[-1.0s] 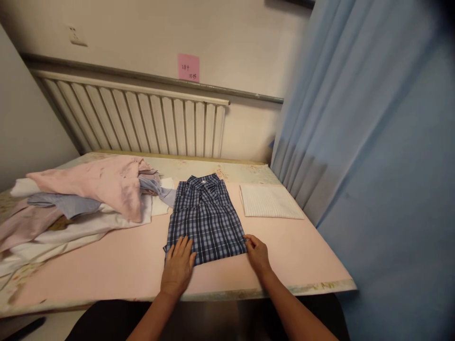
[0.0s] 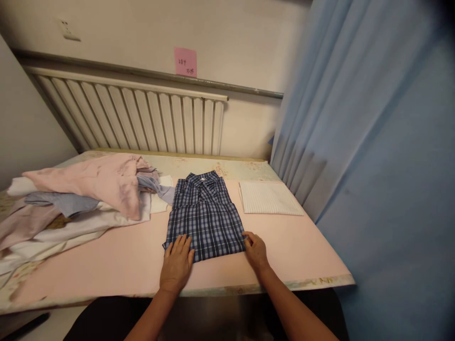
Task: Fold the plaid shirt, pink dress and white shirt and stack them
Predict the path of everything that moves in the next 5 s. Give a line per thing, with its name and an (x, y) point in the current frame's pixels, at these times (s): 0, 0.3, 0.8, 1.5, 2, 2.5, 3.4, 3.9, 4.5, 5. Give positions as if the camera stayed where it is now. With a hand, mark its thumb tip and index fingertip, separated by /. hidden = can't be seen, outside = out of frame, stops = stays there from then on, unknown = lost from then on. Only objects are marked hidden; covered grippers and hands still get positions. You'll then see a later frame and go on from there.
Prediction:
right hand: (248, 240)/(242, 235) (249, 242)/(241, 236) (248, 243)/(242, 237) (248, 242)/(242, 237) (219, 237)/(211, 229) (216, 236)/(214, 225) (216, 237)/(216, 224) (201, 227)/(201, 215) (224, 223)/(227, 213) (233, 241)/(233, 229)

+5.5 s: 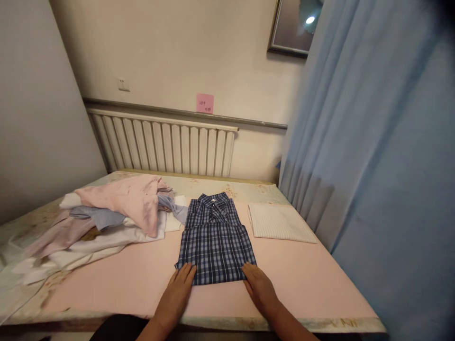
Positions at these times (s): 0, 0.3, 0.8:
blue plaid shirt: (215, 240) (215, 240) (219, 258)
left hand: (183, 284)/(196, 268) (179, 281)/(196, 264) (171, 312)/(196, 288)
right hand: (250, 280)/(241, 268) (253, 272)/(240, 261) (262, 308)/(246, 291)

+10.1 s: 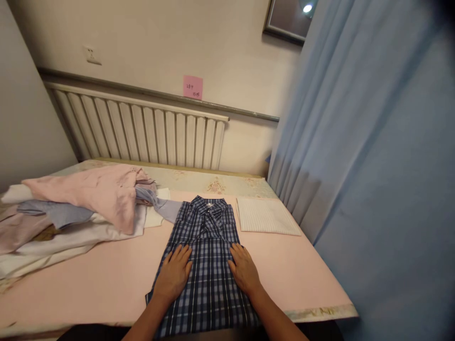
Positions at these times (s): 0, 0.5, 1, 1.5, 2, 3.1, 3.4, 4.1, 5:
blue plaid shirt: (208, 260) (208, 260) (208, 260) (208, 260) (208, 260) (208, 260) (208, 260) (208, 260) (207, 284)
left hand: (190, 262)/(193, 249) (190, 262)/(192, 249) (190, 262)/(193, 249) (190, 262)/(193, 250) (190, 262)/(193, 249) (190, 263)/(193, 250) (189, 262)/(192, 250) (156, 327)/(186, 301) (137, 326)/(155, 302)
right hand: (232, 261)/(229, 248) (232, 261)/(229, 248) (232, 261)/(229, 248) (233, 261)/(229, 248) (232, 261)/(229, 248) outside/(196, 310) (212, 315)/(201, 301) (243, 316)/(225, 296) (278, 301)/(269, 295)

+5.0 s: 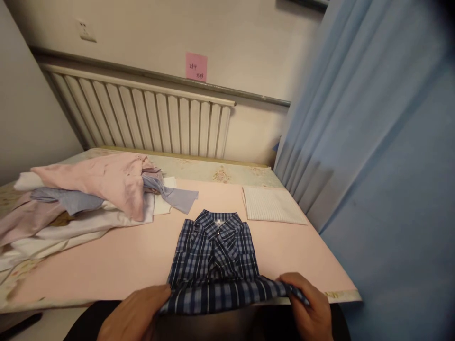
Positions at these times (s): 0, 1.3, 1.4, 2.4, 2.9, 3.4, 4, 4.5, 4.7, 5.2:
blue plaid shirt: (217, 268) (214, 242) stops
left hand: (154, 306)/(170, 286) (209, 239)/(213, 228) (209, 241)/(213, 229) (194, 249)/(192, 235) (193, 250)/(193, 236) (194, 250)/(193, 235) (211, 245)/(210, 231) (212, 227)/(212, 216) (207, 223)/(206, 211) (202, 227)/(200, 215)
right hand: (290, 287)/(281, 281) (218, 241)/(214, 230) (215, 246)/(212, 235) (238, 245)/(238, 235) (196, 261)/(198, 244) (215, 259)/(219, 242) (228, 256)/(230, 241) stops

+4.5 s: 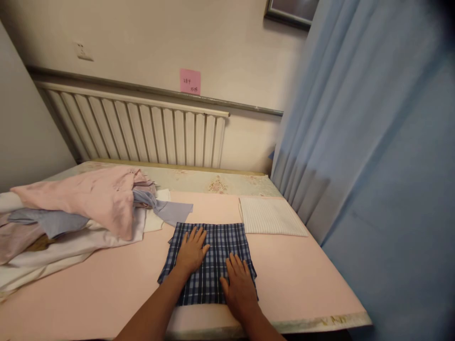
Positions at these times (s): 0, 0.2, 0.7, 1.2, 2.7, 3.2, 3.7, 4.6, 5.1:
blue plaid shirt: (209, 260) (209, 260) (209, 260) (209, 260) (210, 267) (213, 271) (208, 243) (204, 259) (204, 257)
left hand: (207, 244)/(207, 231) (202, 239)/(201, 226) (196, 244)/(194, 230) (184, 256)/(182, 242) (196, 235)/(199, 227) (201, 236)/(202, 230) (192, 218)/(196, 214) (160, 276)/(163, 273) (178, 277)/(180, 279)
right hand: (223, 277)/(225, 259) (224, 277)/(226, 259) (224, 277)/(226, 259) (224, 277)/(225, 260) (226, 233)/(225, 224) (227, 240)/(226, 236) (229, 214)/(226, 212) (240, 269)/(231, 264) (215, 277)/(212, 261)

